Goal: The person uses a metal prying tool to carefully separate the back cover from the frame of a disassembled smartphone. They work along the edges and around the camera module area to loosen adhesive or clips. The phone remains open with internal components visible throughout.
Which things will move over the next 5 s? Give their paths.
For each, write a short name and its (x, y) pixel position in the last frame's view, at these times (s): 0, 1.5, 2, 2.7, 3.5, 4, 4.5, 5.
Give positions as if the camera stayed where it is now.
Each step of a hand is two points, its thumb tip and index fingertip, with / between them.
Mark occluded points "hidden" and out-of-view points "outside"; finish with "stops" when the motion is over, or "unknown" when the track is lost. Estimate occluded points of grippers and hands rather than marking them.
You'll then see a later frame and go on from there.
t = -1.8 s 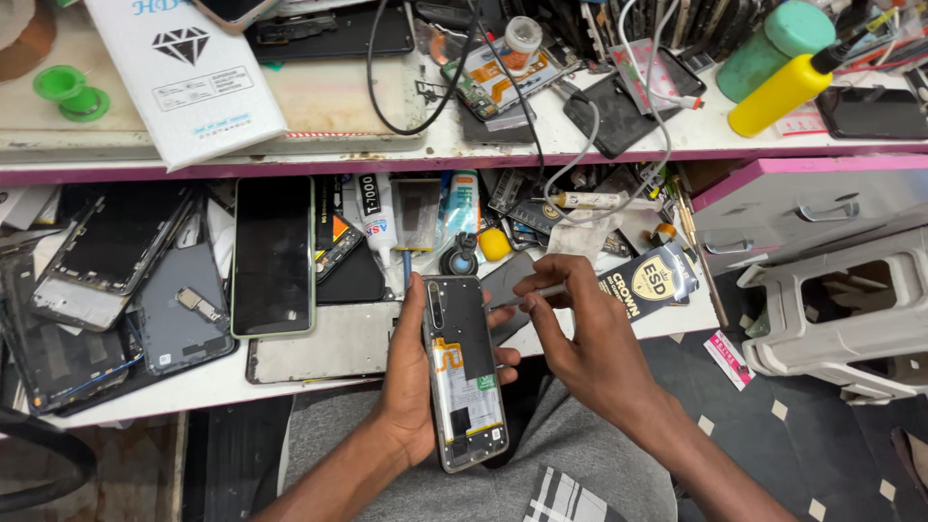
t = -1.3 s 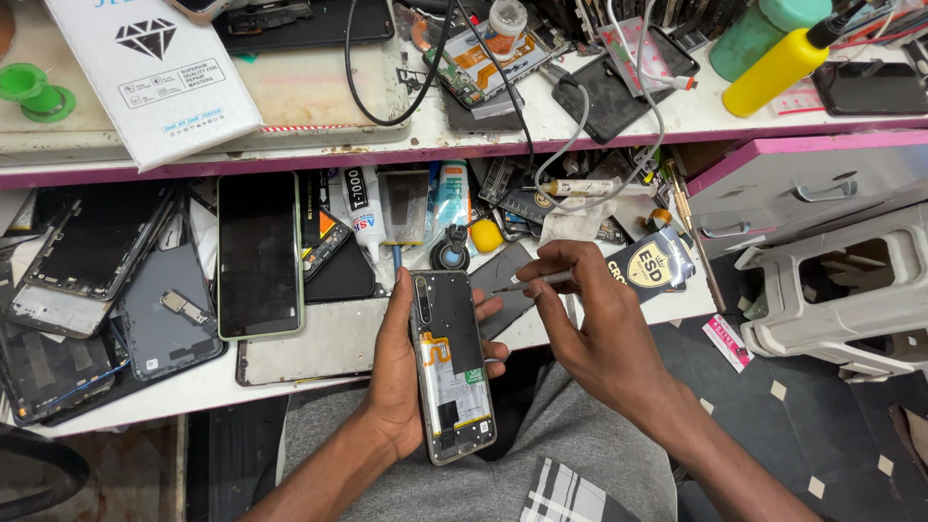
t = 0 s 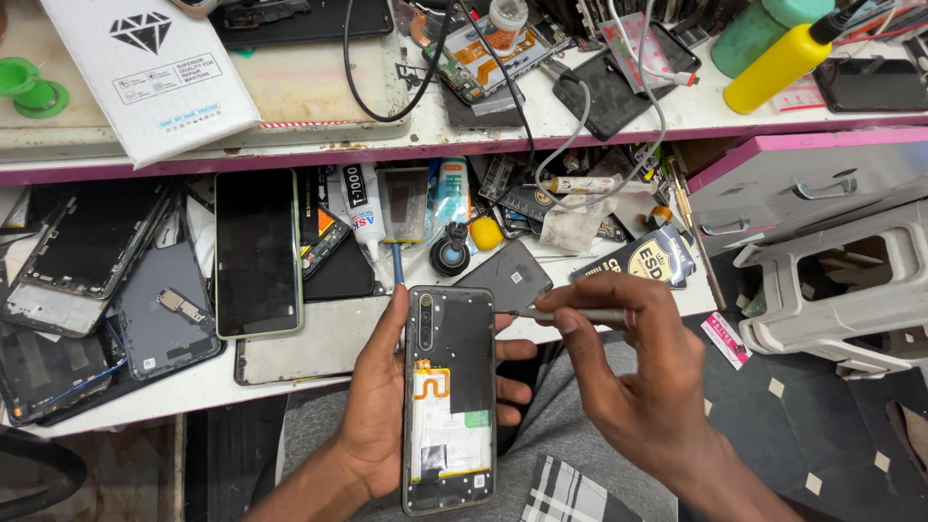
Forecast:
slim silver screwdriver-like tool with red-ringed cap: (574, 315) (557, 296) (572, 297) (565, 299) (557, 302) (572, 289) (544, 306) (555, 298)
left hand: (391, 288)/(507, 318) (406, 297)/(510, 324) (399, 293)/(498, 320) (403, 293)/(510, 319) (408, 295)/(509, 325) (401, 293)/(504, 321) (393, 291)/(493, 308) (396, 287)/(488, 305)
right hand: (566, 315)/(590, 286) (571, 322)/(557, 252) (560, 304)/(580, 256) (552, 304)/(571, 262) (559, 322)/(560, 264) (569, 305)/(580, 257) (546, 323)/(545, 277) (560, 313)/(563, 268)

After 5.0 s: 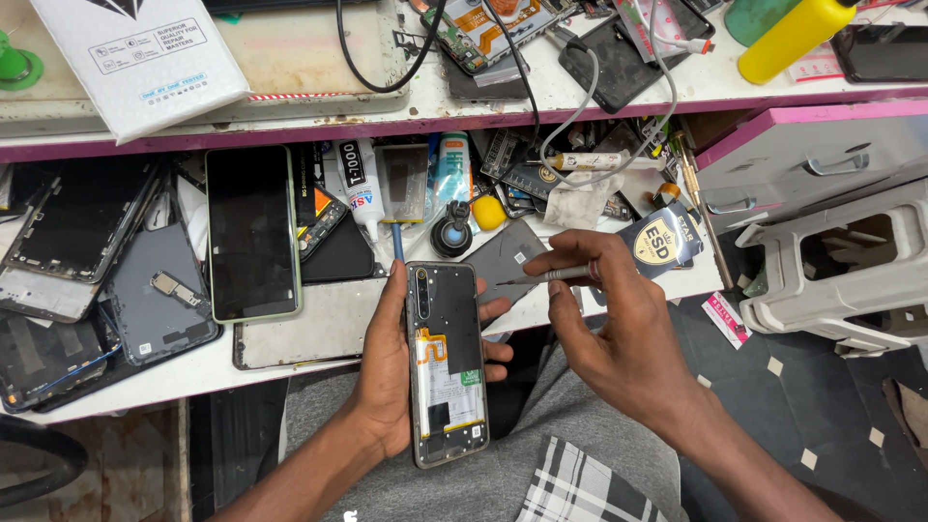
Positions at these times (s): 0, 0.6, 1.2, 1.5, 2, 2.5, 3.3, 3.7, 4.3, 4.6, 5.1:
backless smartphone with exposed battery and orange flex cable: (447, 362) (461, 384) (462, 386) (461, 387) (461, 385) (454, 377) (451, 366) (457, 374) stops
slim silver screwdriver-like tool with red-ringed cap: (554, 276) (560, 287) (560, 287) (552, 283) (562, 281) (567, 280) (553, 283) (541, 310) (529, 327) (525, 330) (521, 324)
left hand: (389, 266)/(485, 284) (411, 275)/(512, 300) (415, 280)/(516, 303) (415, 282)/(514, 305) (414, 280)/(513, 307) (393, 275)/(495, 294) (392, 269)/(489, 286) (400, 270)/(505, 296) (403, 275)/(506, 300) (407, 279)/(504, 304) (404, 277)/(502, 308)
right hand: (560, 291)/(562, 245) (552, 297)/(568, 255) (551, 292)/(568, 260) (550, 293)/(547, 247) (548, 287)/(562, 248) (562, 282)/(576, 244) (551, 287)/(564, 250) (535, 319)/(549, 277) (511, 335)/(533, 306) (503, 328)/(530, 317) (506, 340)/(505, 280)

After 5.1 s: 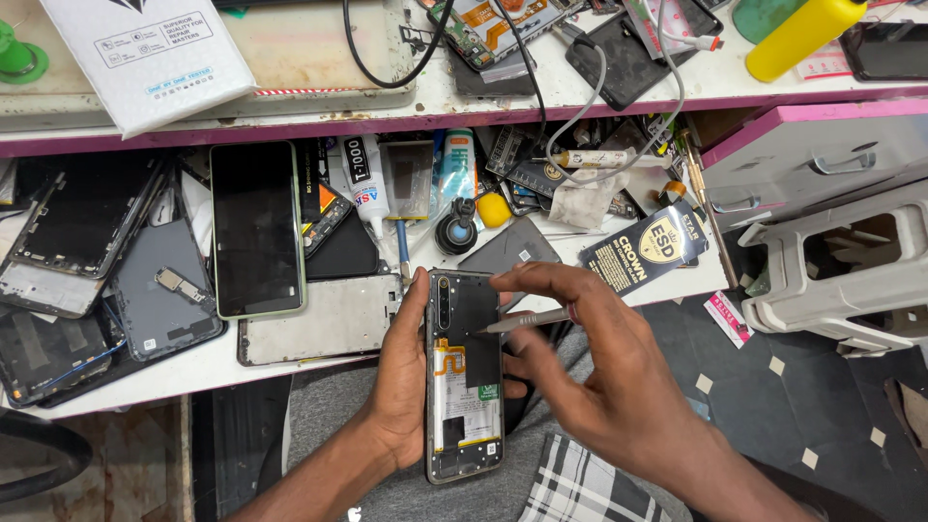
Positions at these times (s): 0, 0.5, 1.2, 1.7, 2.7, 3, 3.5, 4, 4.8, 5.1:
backless smartphone with exposed battery and orange flex cable: (464, 376) (459, 371) (462, 375) (453, 360) (467, 382) (469, 385) (472, 390) (478, 394) (485, 393) (488, 395)
slim silver screwdriver-like tool with red-ringed cap: (531, 320) (537, 316) (538, 318) (556, 277) (561, 294) (562, 294) (563, 295) (575, 301) (581, 301) (575, 310)
left hand: (411, 271)/(509, 304) (403, 271)/(502, 294) (407, 272)/(511, 297) (383, 260)/(493, 272) (416, 275)/(524, 306) (421, 278)/(527, 308) (427, 281)/(533, 315) (436, 287)/(543, 319) (443, 292)/(540, 313) (446, 299)/(540, 325)
right hand: (515, 336)/(515, 276) (534, 326)/(546, 274) (532, 326)/(544, 277) (552, 283)/(562, 242) (558, 294)/(577, 258) (551, 301)/(573, 264) (550, 297)/(576, 267) (549, 293)/(594, 292) (560, 279)/(596, 294) (549, 289)/(586, 300)

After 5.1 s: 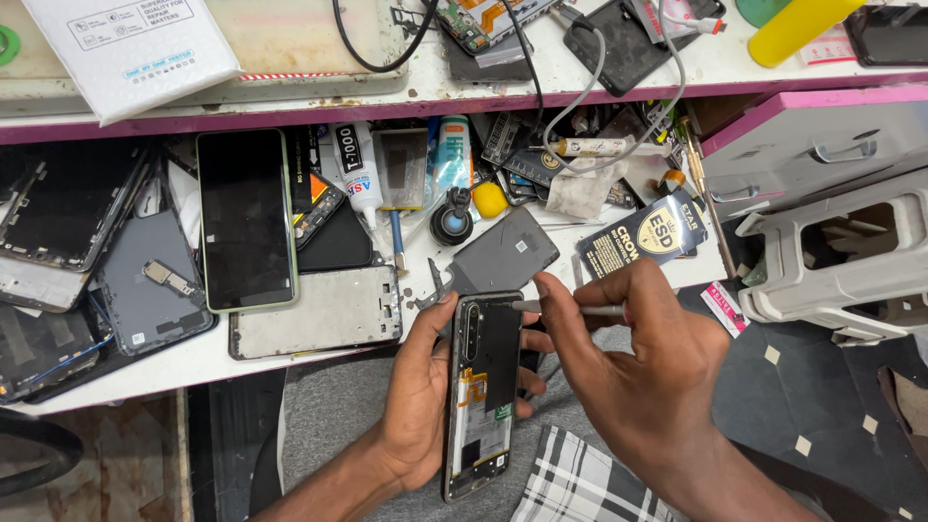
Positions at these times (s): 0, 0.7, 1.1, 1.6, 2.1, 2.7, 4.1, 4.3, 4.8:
backless smartphone with exposed battery and orange flex cable: (484, 394) (490, 413) (489, 412) (485, 410) (484, 410) (485, 406) (464, 360) stops
slim silver screwdriver-like tool with red-ringed cap: (574, 309) (554, 305) (552, 299) (553, 301) (554, 301) (562, 300) (549, 278) (550, 277) (565, 289)
left hand: (441, 297)/(537, 323) (452, 302)/(548, 338) (448, 301)/(540, 339) (443, 299)/(542, 331) (443, 299)/(546, 328) (442, 295)/(544, 329) (401, 263)/(502, 277) stops
right hand: (547, 288)/(585, 299) (552, 323)/(543, 262) (528, 326)/(544, 236) (539, 329)/(555, 239) (547, 323)/(552, 242) (553, 308)/(561, 258) (543, 278)/(553, 235) (544, 280)/(553, 235) (559, 278)/(582, 242)

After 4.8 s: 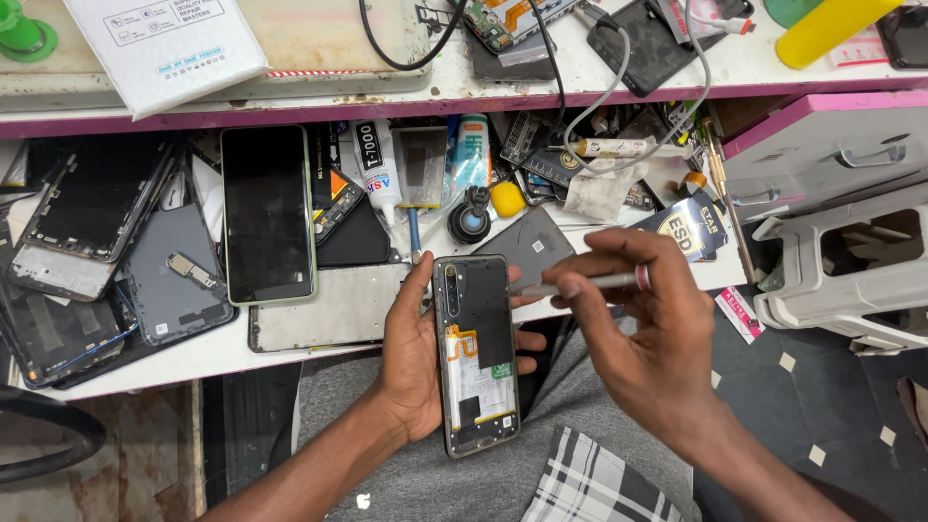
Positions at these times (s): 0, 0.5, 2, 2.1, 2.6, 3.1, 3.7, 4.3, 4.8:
backless smartphone with exposed battery and orange flex cable: (477, 355) (488, 366) (480, 372) (482, 370) (476, 365) (464, 355) (466, 349) (491, 372) (493, 373)
slim silver screwdriver-like tool with red-ringed cap: (577, 286) (561, 300) (537, 295) (537, 296) (563, 287) (552, 281) (565, 274) (558, 327) (550, 329)
left hand: (418, 259)/(520, 273) (432, 263)/(535, 284) (429, 268)/(526, 290) (429, 268)/(526, 288) (419, 263)/(519, 283) (399, 260)/(506, 274) (405, 254)/(505, 269) (430, 267)/(539, 293) (434, 269)/(538, 290)
right hand: (571, 275)/(595, 239) (553, 299)/(578, 259) (538, 304)/(539, 247) (557, 323)/(534, 257) (562, 291)/(578, 242) (550, 284)/(563, 242) (567, 274)/(584, 235) (562, 326)/(577, 286) (552, 331)/(569, 288)

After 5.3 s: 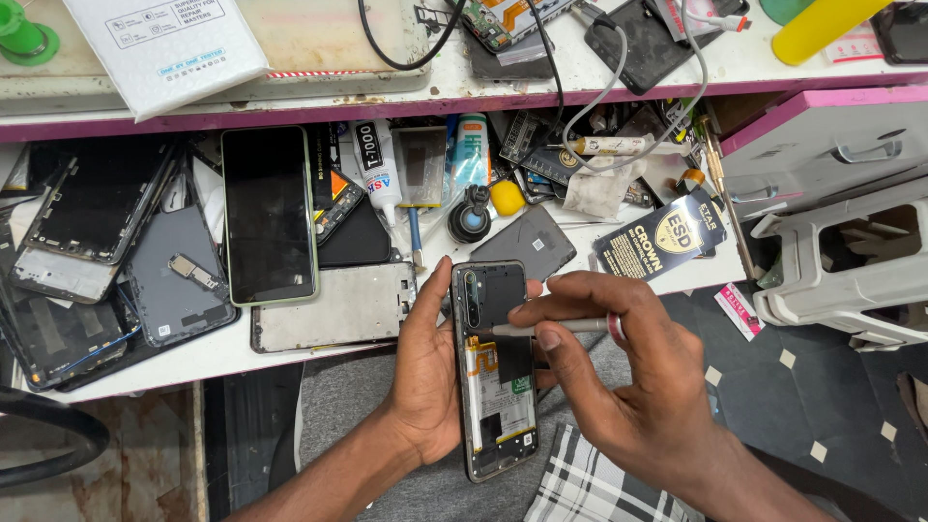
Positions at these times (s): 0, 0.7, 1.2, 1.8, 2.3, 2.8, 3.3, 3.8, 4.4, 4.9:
backless smartphone with exposed battery and orange flex cable: (494, 370) (492, 373) (474, 354) (472, 347) (480, 361) (493, 372) (490, 379) (488, 382) (488, 383) (480, 369)
slim silver screwdriver-like tool with red-ringed cap: (548, 328) (546, 327) (594, 272) (562, 273) (554, 298) (547, 305) (543, 300) (540, 304) (542, 306) (578, 276)
left hand: (435, 268)/(538, 288) (431, 269)/(532, 293) (403, 257)/(511, 274) (411, 253)/(509, 273) (428, 267)/(517, 288) (441, 275)/(532, 300) (441, 281)/(534, 305) (440, 283)/(527, 304) (443, 284)/(532, 311) (419, 274)/(516, 291)
right hand: (548, 333)/(559, 287) (541, 334)/(554, 286) (595, 267)/(612, 231) (559, 274)/(571, 239) (556, 298)/(571, 265) (545, 309)/(563, 276) (554, 320)/(564, 277) (566, 322)/(553, 261) (550, 319)/(558, 278) (582, 284)/(590, 247)

